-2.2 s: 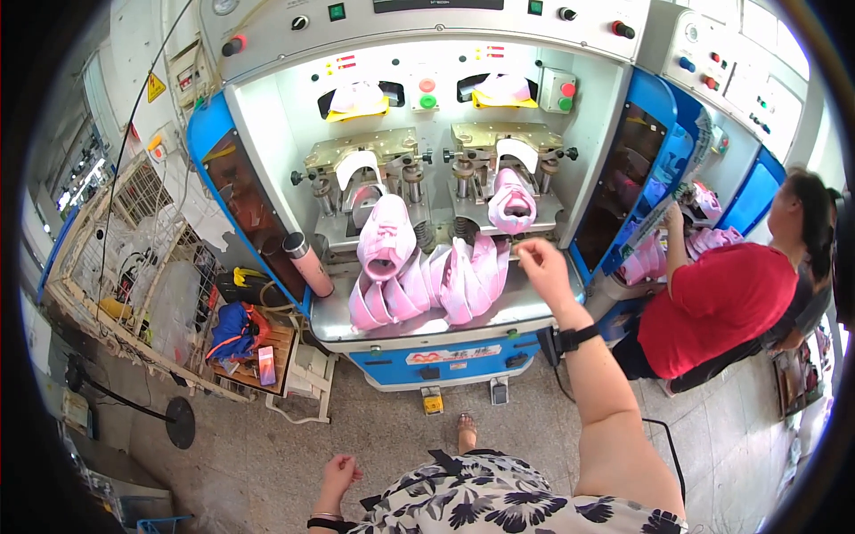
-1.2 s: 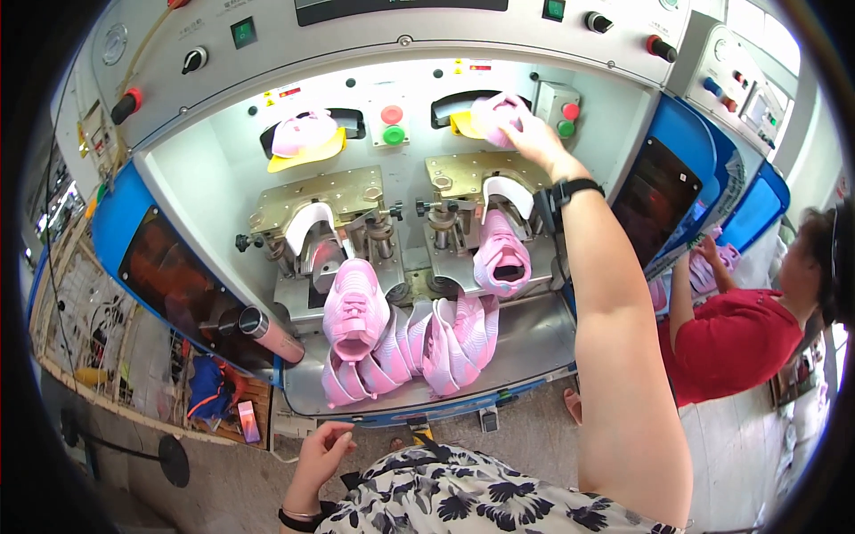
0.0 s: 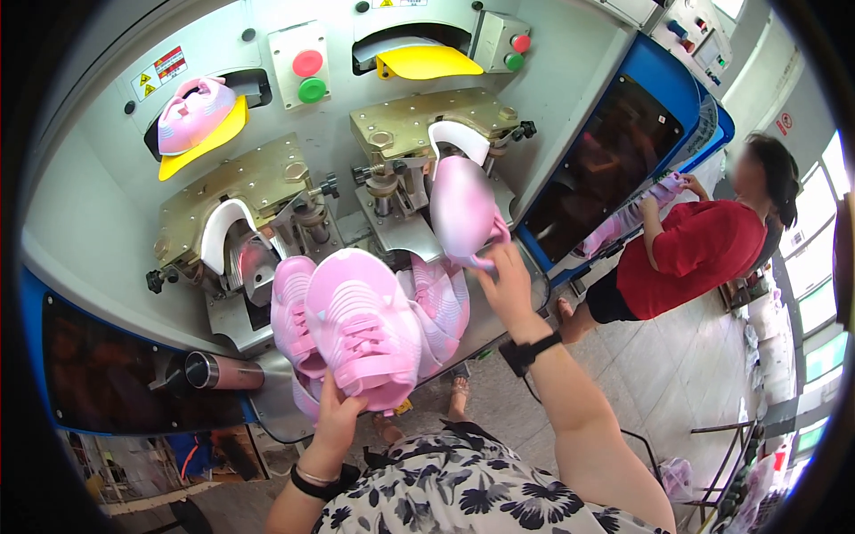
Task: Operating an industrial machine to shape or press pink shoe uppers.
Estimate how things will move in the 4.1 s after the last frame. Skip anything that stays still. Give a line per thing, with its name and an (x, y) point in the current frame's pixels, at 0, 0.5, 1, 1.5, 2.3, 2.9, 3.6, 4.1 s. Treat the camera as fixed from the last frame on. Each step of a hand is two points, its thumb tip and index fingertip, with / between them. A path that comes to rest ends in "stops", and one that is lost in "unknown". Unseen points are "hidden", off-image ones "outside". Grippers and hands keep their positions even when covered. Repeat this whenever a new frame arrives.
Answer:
pink shoe upper: (363, 327) (418, 316) (444, 290) (466, 218) (461, 186) stops
pink shoe upper: (465, 211) (515, 266) (532, 278) (519, 260) (535, 226) stops
left hand: (364, 400)/(353, 353) (411, 378)/(400, 340) (436, 351)/(422, 314) (461, 264)/(465, 255) (457, 228)/(468, 230) (457, 233)/(463, 238) stops
right hand: (477, 275)/(489, 263) (526, 318)/(532, 309) (547, 314)/(549, 309) (532, 277)/(537, 264) (451, 212)/(448, 197) stops

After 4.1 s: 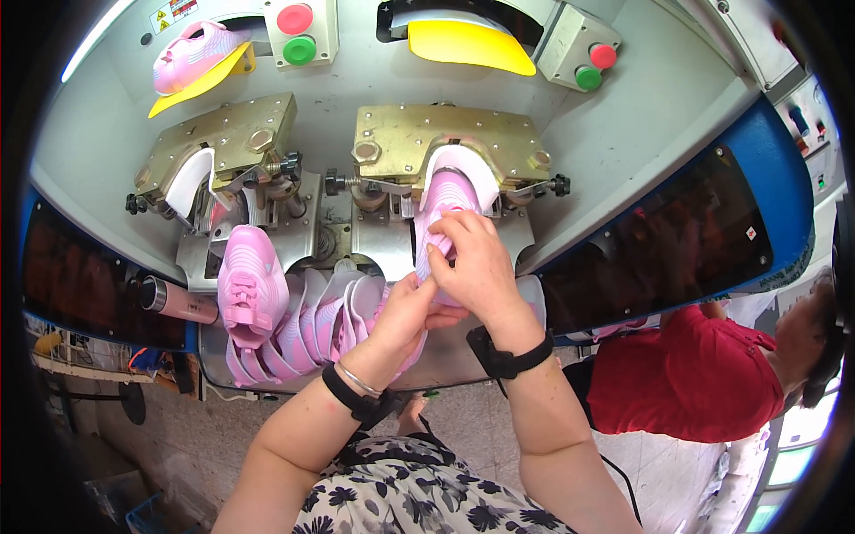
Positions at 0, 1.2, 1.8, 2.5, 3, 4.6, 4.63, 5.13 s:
pink shoe upper: (448, 216) (446, 233) (456, 234) stops
pink shoe upper: (251, 284) (251, 284) (251, 284) (251, 284) (251, 284) (257, 281) (258, 280) (280, 339)
pink shoe upper: hidden hidden (413, 319) (390, 305) (450, 79) (465, 23) stops
left hand: (437, 267)/(450, 277) (435, 285)/(432, 290) (394, 369)/(416, 348) (349, 295)/(379, 278) (234, 283)/(283, 265) (250, 338)/(231, 295) (253, 339)/(236, 294) (267, 362)/(260, 305)
right hand: (436, 247)/(441, 230) (442, 218)/(448, 199) (433, 327)/(426, 324) (483, 350)/(483, 336) (483, 161)/(514, 146) (286, 297)/(309, 269) (283, 298)/(306, 270) (297, 365)/(320, 327)

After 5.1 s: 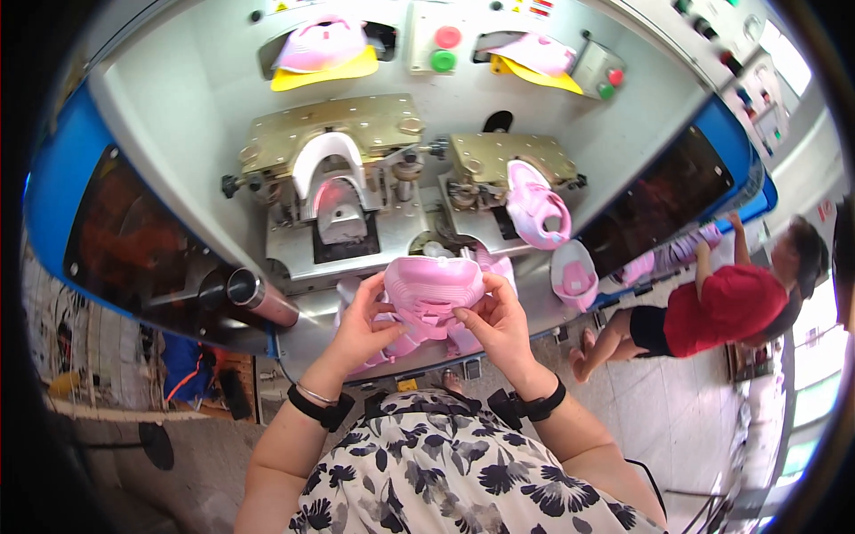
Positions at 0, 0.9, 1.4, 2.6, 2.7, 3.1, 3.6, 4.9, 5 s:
pink shoe upper: (574, 275) (574, 275) (574, 276) (576, 277) (576, 280) (537, 301) (567, 284) hidden hidden
pink shoe upper: (433, 294) (546, 300) (531, 309) stops
left hand: (406, 327)/(390, 276) (509, 332)/(504, 319) (500, 343)/(500, 332) (482, 354)/(483, 341) (487, 355)/(488, 344) (487, 353)/(489, 341) (486, 356)/(487, 345) (341, 363)/(338, 362) (339, 367)/(334, 365)
right hand: (455, 311)/(471, 275) (543, 353)/(551, 341) (580, 303)/(582, 305) (563, 313)/(573, 303) (559, 312)/(569, 303) (520, 339)/(527, 328) (566, 324)/(569, 311) (318, 106)/(327, 88) (322, 74)/(337, 59)

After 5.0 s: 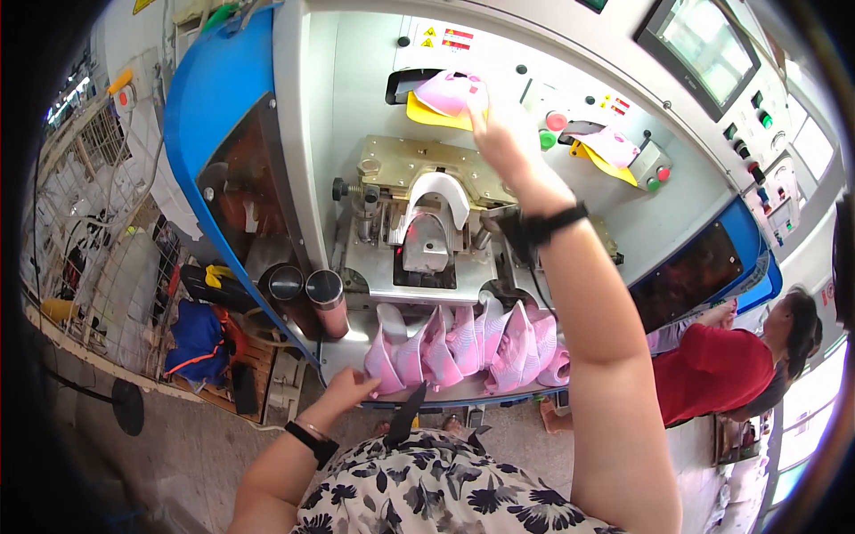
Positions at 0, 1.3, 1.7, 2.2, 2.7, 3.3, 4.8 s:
pink shoe upper: (450, 92) (408, 304) (368, 342) (365, 343) (379, 347) (371, 339) (423, 245)
left hand: (382, 386)/(374, 383) (374, 323)/(396, 329) (335, 367)/(354, 365) (334, 370)/(353, 370) (349, 373)/(368, 374) (336, 366)/(358, 360) (399, 278)/(418, 279)
right hand: (462, 122)/(472, 113) (470, 260)/(469, 257) (433, 229)/(442, 229) (433, 229)/(439, 232) (417, 226)/(424, 220) (451, 299)/(456, 296) (400, 275)/(411, 253)

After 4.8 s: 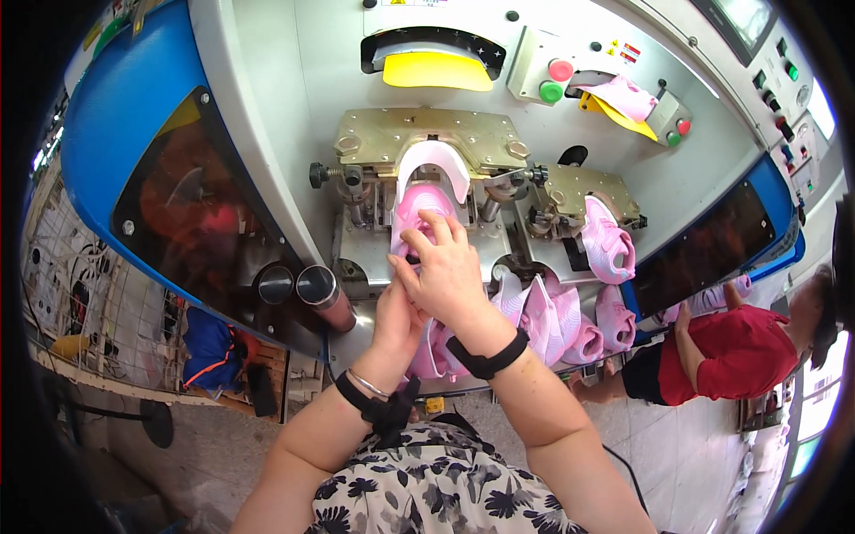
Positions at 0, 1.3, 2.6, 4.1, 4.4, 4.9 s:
pink shoe upper: hidden hidden hidden (443, 318) (384, 343) (481, 91)
left hand: (399, 264)/(422, 262) (399, 259)/(423, 262) (390, 309)/(408, 320) (436, 374)/(443, 337) (360, 369)/(379, 336) (396, 377)/(413, 382)
right hand: (398, 262)/(408, 236) (401, 253)/(411, 235) (499, 293)/(511, 274) (526, 345)/(507, 346) (462, 430)/(464, 410) (502, 149)/(526, 113)

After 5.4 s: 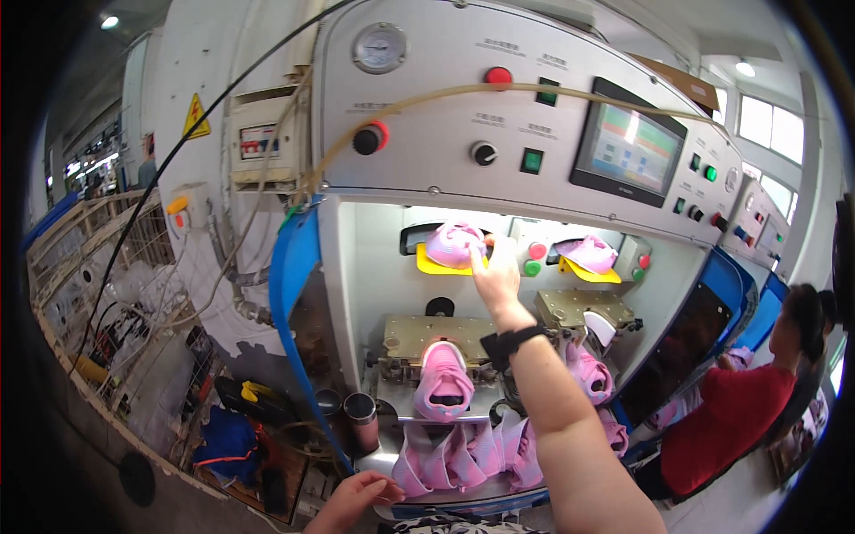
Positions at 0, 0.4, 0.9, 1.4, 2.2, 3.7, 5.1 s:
left hand: (383, 483)/(394, 485) (388, 476)/(398, 478) (431, 467)/(440, 469) (497, 513)/(489, 509) (477, 512)/(468, 506) stops
right hand: (471, 257)/(485, 246) (492, 302)/(504, 296) (432, 494)/(438, 490) (453, 522)/(444, 514) (441, 523)/(433, 515) stops

